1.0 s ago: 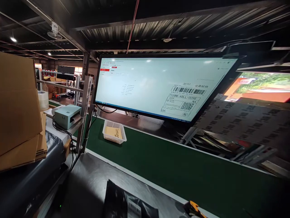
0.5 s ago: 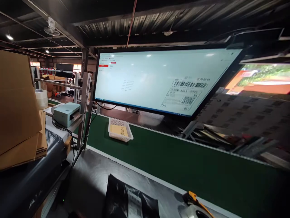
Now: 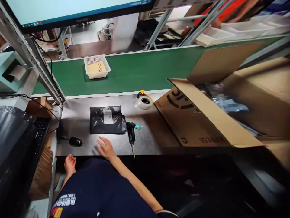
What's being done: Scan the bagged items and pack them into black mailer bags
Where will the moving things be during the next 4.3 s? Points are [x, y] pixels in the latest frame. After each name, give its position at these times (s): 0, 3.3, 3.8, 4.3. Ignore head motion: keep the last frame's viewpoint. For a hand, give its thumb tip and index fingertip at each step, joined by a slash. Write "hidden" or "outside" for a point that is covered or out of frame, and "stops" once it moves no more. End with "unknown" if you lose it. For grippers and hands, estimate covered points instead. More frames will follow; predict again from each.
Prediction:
small grey item in clear plastic bag: hidden [234, 126] [198, 113] [150, 95]
right hand: [98, 147]/[95, 143] [218, 116]/[230, 121] unknown

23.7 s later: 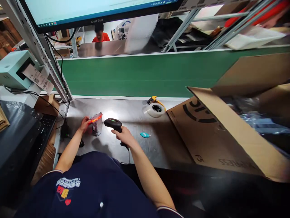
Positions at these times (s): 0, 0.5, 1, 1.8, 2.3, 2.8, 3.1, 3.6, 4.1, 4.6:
small grey item in clear plastic bag: [96, 125] [96, 122] [98, 122] [103, 131] [101, 125] [98, 129] stops
black handheld barcode scanner: [116, 127] [117, 136] [113, 138] [132, 134] [131, 135] stops
right hand: [112, 130]/[114, 131] [115, 140]/[117, 141] [112, 141]/[114, 143] [128, 135]/[129, 137] unknown

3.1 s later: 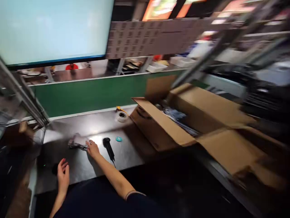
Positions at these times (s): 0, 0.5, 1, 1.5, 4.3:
empty black mailer bag: hidden hidden outside outside [79, 127]
left hand: [69, 165]/[65, 160] [76, 159]/[74, 155] outside outside [76, 124]/[81, 121]
right hand: [88, 148]/[87, 145] [112, 167]/[109, 166] [74, 163]/[69, 162] outside unknown

